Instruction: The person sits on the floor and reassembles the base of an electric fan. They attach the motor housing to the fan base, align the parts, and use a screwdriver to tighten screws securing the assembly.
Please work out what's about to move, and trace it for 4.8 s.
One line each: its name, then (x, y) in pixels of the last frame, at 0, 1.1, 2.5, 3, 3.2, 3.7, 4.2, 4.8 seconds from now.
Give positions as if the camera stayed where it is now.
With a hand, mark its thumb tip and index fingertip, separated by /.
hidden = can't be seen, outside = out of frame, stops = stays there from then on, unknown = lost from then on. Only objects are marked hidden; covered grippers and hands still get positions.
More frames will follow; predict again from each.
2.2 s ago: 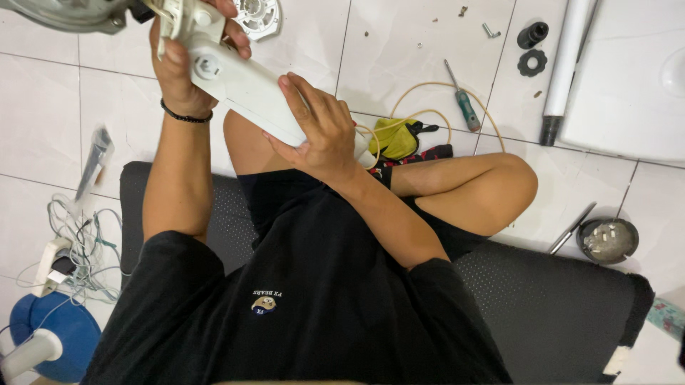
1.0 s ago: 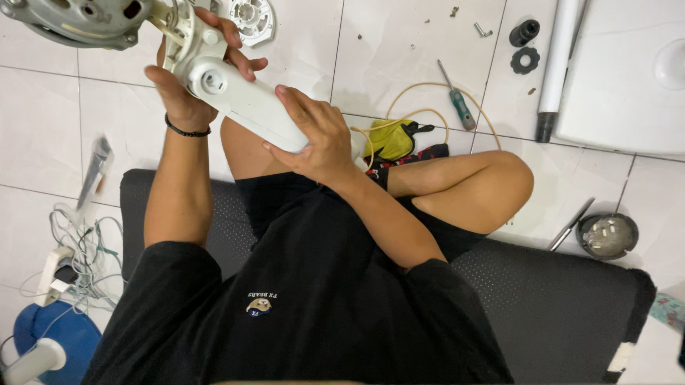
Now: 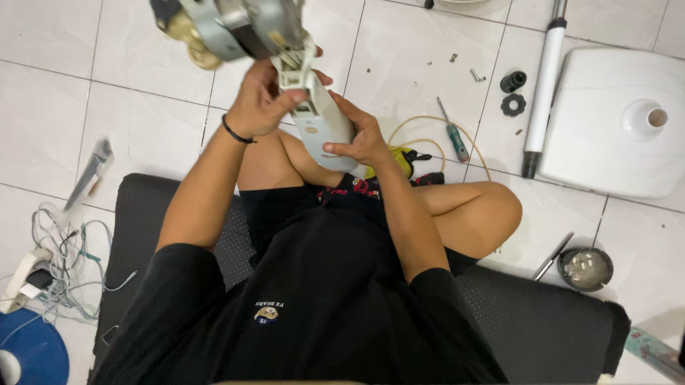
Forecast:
fan motor with white neck housing: (287, 66) (278, 84) (274, 82) (268, 85) (282, 76) (326, 67) (319, 78) (333, 64)
left hand: (308, 97)/(314, 54) (272, 63)/(301, 59) (263, 65)/(287, 68) (269, 69)/(286, 63) (290, 62)/(310, 68) (339, 85)/(342, 58) (333, 67)/(342, 48) (341, 59)/(349, 50)
right hand: (325, 149)/(330, 96) (302, 142)/(325, 105) (296, 143)/(323, 104) (298, 146)/(322, 103) (303, 132)/(328, 87) (340, 113)/(351, 64) (342, 116)/(351, 56) (325, 85)/(367, 32)

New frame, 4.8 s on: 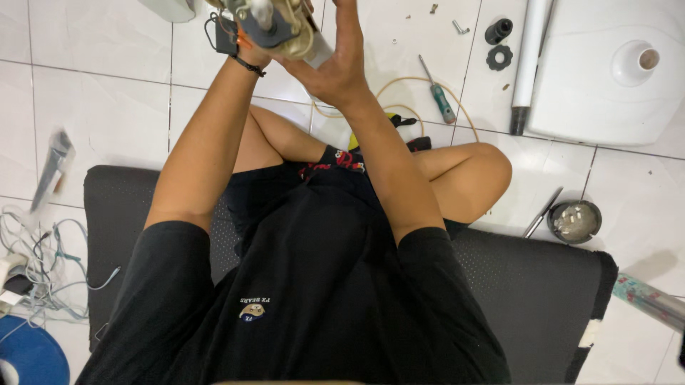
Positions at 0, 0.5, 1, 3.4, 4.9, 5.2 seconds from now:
fan motor with white neck housing: (285, 27) (314, 30) (318, 42) (333, 60) (329, 63) (328, 56)
left hand: (293, 20)/(302, 7) (325, 11)/(320, 7) (335, 11)/(315, 3) unknown
right hand: (278, 56)/outside (337, 13)/outside (348, 8)/outside (358, 16)/(352, 33) (344, 21)/(338, 35) (345, 31)/(339, 28)

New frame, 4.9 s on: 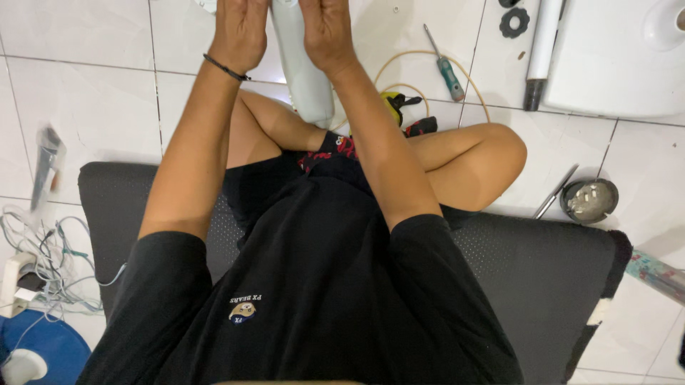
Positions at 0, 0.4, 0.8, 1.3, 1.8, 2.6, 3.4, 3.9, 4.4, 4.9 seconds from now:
fan motor with white neck housing: (294, 37) (291, 29) (286, 33) outside outside outside outside outside outside outside
silver bolt: outside outside outside outside outside outside (299, 24) (284, 9) (292, 20) hidden
right hand: outside/(302, 5) outside outside (320, 38)/(314, 23) outside outside (299, 50)/(303, 32) (279, 28)/(284, 18) (272, 27)/(291, 15) (264, 71)/(283, 12)

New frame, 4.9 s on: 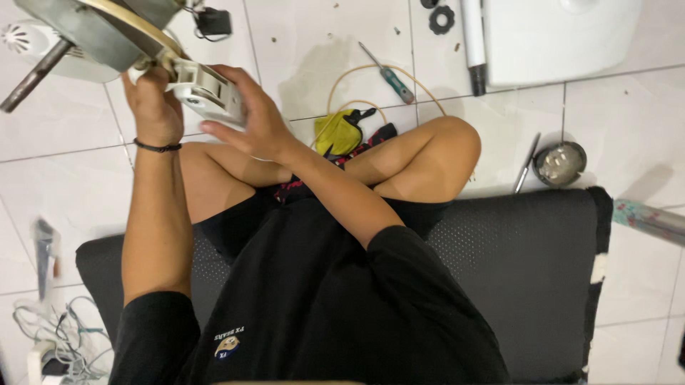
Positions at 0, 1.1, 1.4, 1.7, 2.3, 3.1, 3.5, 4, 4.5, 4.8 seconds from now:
fan motor with white neck housing: (171, 66) (174, 71) (197, 77) (221, 79) (201, 99) (201, 111) (212, 115) (207, 117) stops
left hand: (155, 72)/(156, 50) (172, 95)/(203, 52) (201, 107)/(211, 72) (222, 98)/(233, 82) (209, 121)/(205, 108) (221, 98)/(238, 85) (228, 95)/(243, 81) (231, 91)/(244, 78) stops
right hand: (210, 126)/(216, 72) (270, 88)/(267, 78) (258, 101)/(252, 93) (242, 146)/(243, 128) (258, 122)/(259, 111) (271, 140)/(278, 130) (270, 143)/(276, 130) (269, 140)/(273, 127) (267, 138)/(271, 124) (262, 133)/(262, 120)

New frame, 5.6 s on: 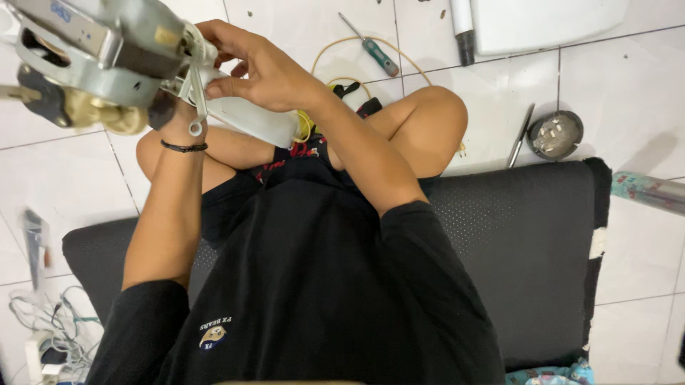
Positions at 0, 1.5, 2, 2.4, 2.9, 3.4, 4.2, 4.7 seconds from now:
fan motor with white neck housing: (161, 77) (220, 36) (215, 28) (194, 25) (148, 35) outside outside outside
teal-handled screwdriver: (369, 46) (369, 46) (369, 46) (369, 46) (369, 46) (369, 46) (355, 33) (329, 5)
left hand: (184, 50)/(200, 37) (217, 63)/(195, 17) (213, 63)/(199, 60) (209, 81)/(201, 64) (217, 78)/(176, 62) outside outside outside
right hand: (208, 97)/(186, 35) (239, 62)/(239, 16) (229, 78)/(241, 42) (217, 88)/(231, 62) (229, 101)/(250, 64) (145, 31)/outside (365, 60)/(380, 42) (337, 39)/(347, 19)

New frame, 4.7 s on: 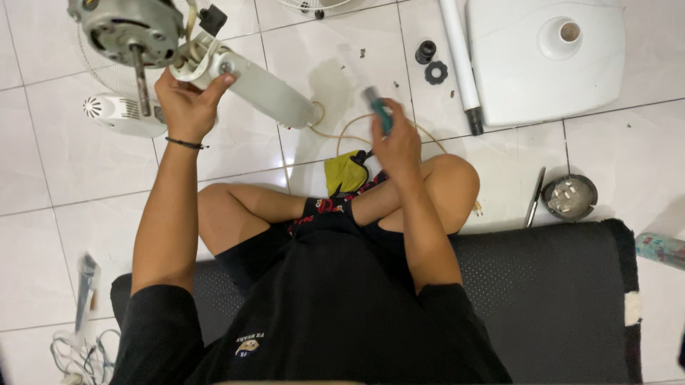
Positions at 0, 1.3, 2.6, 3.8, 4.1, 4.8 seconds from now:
fan motor with white neck housing: (198, 59) (244, 63) (253, 60) (258, 67) stops
teal-handled screwdriver: (371, 96) (316, 120) (302, 110) (296, 101) stops
left hand: (230, 77)/(210, 54) (264, 76)/(243, 53) (271, 74)/(249, 51) (275, 70)/(257, 50) stops
right hand: (376, 120)/(385, 106) (325, 133)/(327, 107) (316, 125)/(338, 116) (319, 118)/(338, 111) (312, 121)/(332, 102) (313, 115)/(337, 102)

